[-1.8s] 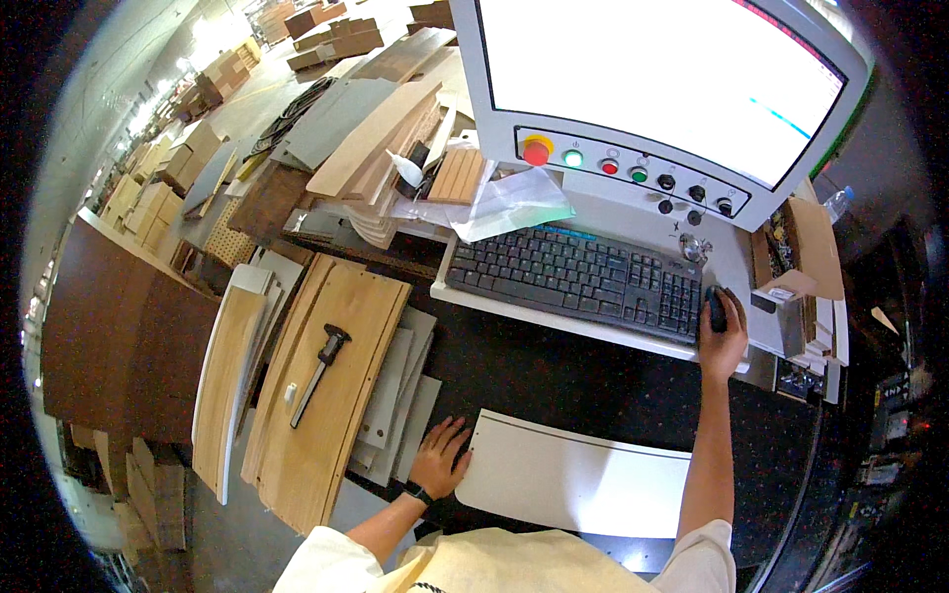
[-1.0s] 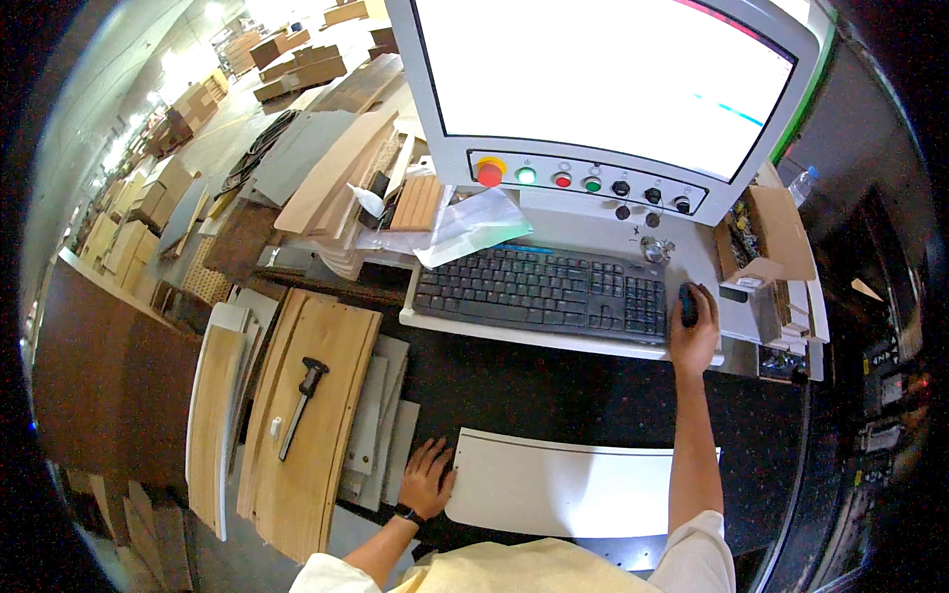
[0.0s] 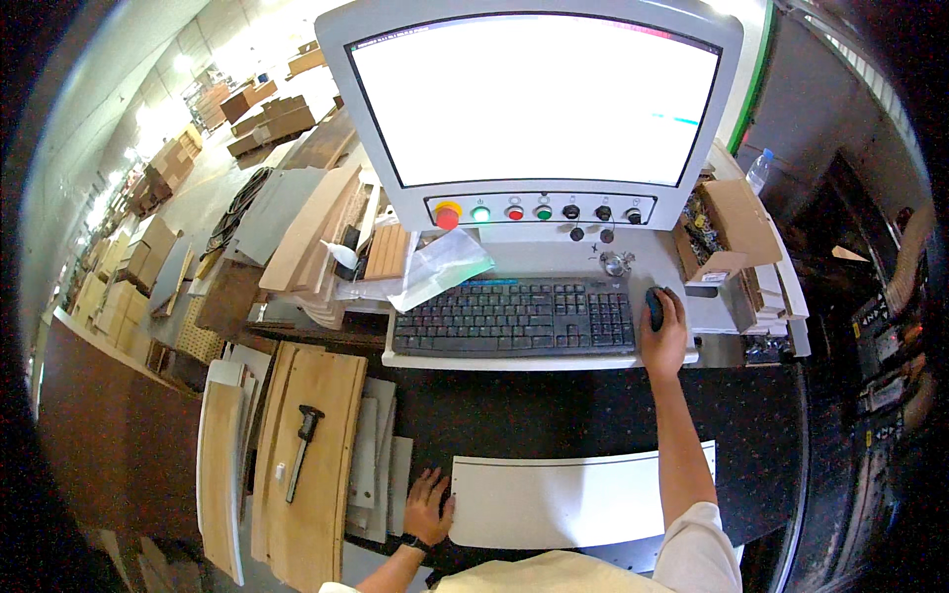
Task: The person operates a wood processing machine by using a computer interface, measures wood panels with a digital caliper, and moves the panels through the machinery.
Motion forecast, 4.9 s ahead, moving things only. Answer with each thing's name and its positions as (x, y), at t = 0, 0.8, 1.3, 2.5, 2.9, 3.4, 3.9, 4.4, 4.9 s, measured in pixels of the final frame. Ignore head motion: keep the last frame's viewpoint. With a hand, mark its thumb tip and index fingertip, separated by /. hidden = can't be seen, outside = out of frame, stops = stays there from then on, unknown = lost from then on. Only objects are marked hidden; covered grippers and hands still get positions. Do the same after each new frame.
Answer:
white grooved wood panel: (587, 503) (587, 503) (587, 503) (595, 489) (596, 495) (603, 498) (594, 497) (605, 497) (612, 494)
left hand: (452, 499)/(445, 481) (449, 501)/(444, 482) (453, 502)/(446, 483) (478, 532)/(461, 498) (481, 543)/(468, 511) (481, 545)/(474, 518) (479, 541)/(473, 512) (490, 540)/(468, 505) (482, 537)/(465, 506)
right hand: (649, 312)/(661, 290) (563, 265)/(566, 259) (546, 217)/(545, 224) (621, 518)/(663, 503) (633, 520)/(683, 525) (616, 533)/(663, 534) (641, 540)/(682, 540) (691, 529)/(717, 518) (688, 533)/(706, 517)

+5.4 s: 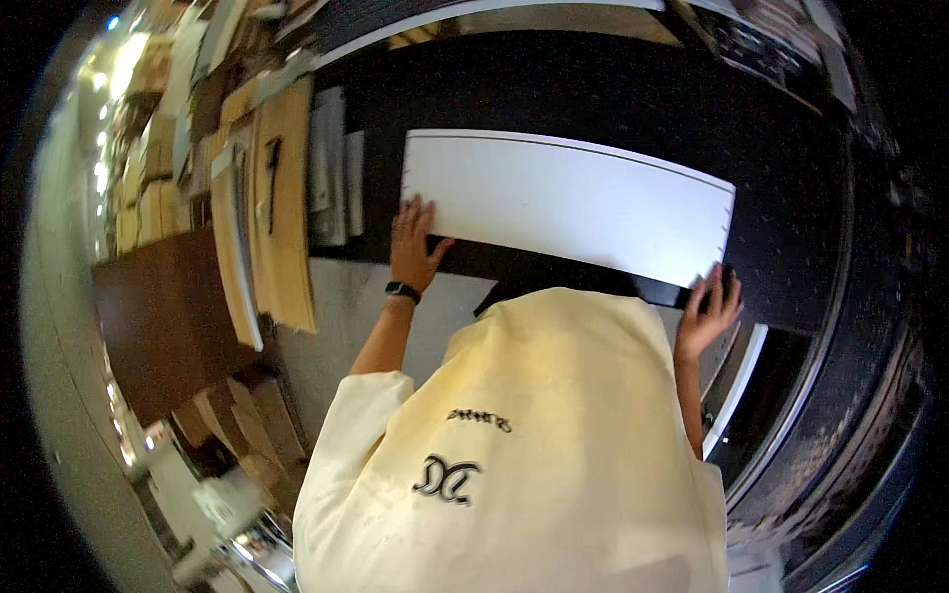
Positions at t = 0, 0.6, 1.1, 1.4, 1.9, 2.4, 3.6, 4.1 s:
white grooved wood panel: (578, 197) (571, 201) (588, 194) (583, 207) (588, 197) (619, 197) (786, 131) (790, 129)
left hand: (450, 238)/(429, 203) (452, 246)/(429, 215) (451, 244)/(437, 217) (453, 252)/(433, 220) (461, 241)/(444, 208) (472, 237)/(459, 203) (691, 140)/(687, 109) (687, 154)/(683, 123)
right hand: (699, 281)/(717, 266) (721, 280)/(739, 262) (727, 278)/(750, 268) (720, 276)/(738, 262) (718, 274)/(751, 280) (669, 261)/(721, 282) (773, 162)/(804, 184) (736, 140)/(786, 174)

